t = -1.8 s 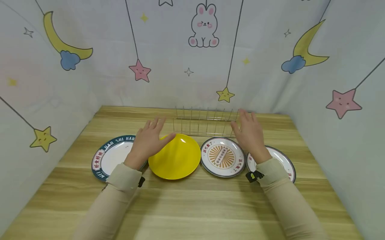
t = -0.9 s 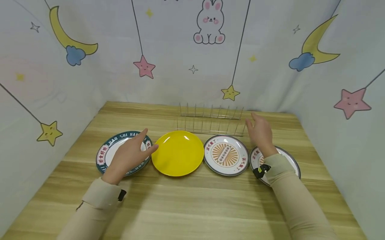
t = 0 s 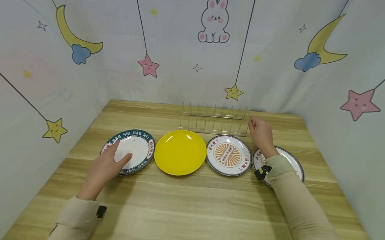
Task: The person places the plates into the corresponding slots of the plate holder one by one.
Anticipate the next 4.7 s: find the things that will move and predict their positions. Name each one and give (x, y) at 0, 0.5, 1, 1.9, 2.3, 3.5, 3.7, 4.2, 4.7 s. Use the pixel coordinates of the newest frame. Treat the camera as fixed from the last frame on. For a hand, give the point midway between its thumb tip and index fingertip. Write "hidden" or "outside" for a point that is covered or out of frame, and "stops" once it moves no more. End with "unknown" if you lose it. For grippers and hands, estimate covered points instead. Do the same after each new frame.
white plate with teal lettered rim: (128, 152) (128, 152) (128, 152) (128, 151) (126, 149) (121, 141) (120, 137) (124, 126) (136, 117)
left hand: (124, 147) (116, 151) (113, 156) (111, 160) (106, 155) (98, 138) (97, 134) (99, 119) (110, 107)

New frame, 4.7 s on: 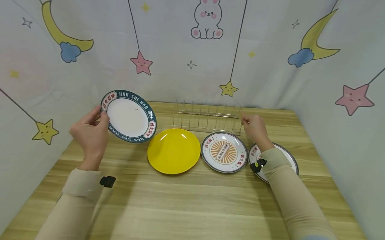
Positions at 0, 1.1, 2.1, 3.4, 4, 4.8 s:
white plate with teal lettered rim: (128, 117) (154, 105) (167, 102) (176, 104) stops
left hand: (101, 107) (131, 93) (151, 95) (167, 102) (169, 101) (168, 105)

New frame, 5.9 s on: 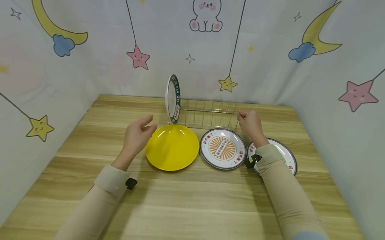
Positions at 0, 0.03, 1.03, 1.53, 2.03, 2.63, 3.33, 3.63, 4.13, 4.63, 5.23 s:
yellow plate: (172, 147) (172, 147) (172, 147) (172, 147) (173, 148) (172, 147) (173, 146) (169, 146) (162, 145) (158, 145) (157, 140)
left hand: (153, 120) (152, 121) (146, 135) (148, 140) (152, 141) (151, 142) (152, 140) (147, 138) (140, 131) (138, 125) (140, 123)

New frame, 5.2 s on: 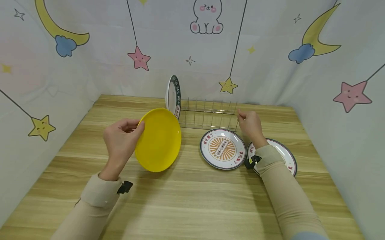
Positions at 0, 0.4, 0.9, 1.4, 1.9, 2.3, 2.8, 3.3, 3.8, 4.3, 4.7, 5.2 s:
yellow plate: (158, 140) (159, 132) (165, 121) (169, 115) (173, 110) (176, 106) (180, 105) (181, 103) stops
left hand: (141, 123) (145, 116) (151, 106) (154, 101) (160, 99) (165, 97) (171, 100) (171, 101) (173, 105) (173, 107) (172, 110) (179, 117)

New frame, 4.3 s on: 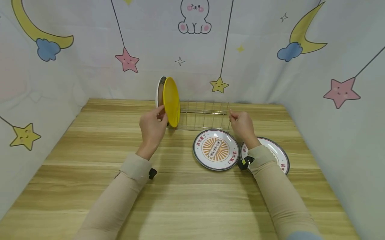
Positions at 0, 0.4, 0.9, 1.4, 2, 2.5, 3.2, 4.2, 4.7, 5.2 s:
white plate with orange sunburst: (216, 150) (216, 150) (216, 150) (216, 150) (216, 150) (216, 150) (217, 150) (217, 149) (211, 146) (207, 142)
left hand: (163, 109) (163, 112) (169, 119) (180, 126) (191, 134) (196, 139) (199, 142) (200, 144) (195, 139) (192, 131)

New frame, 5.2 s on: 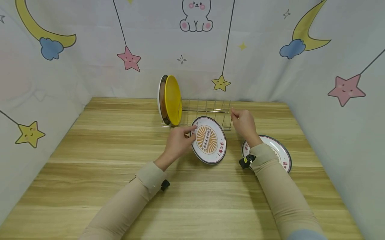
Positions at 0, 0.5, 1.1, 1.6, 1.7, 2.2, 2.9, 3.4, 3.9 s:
white plate with orange sunburst: (208, 141) (203, 139) (199, 138) (192, 132) (190, 132) (181, 122) (173, 111) (179, 108) (182, 109)
left hand: (193, 130) (189, 124) (185, 120) (179, 115) (177, 115) (168, 108) (160, 100) (169, 103) (174, 105)

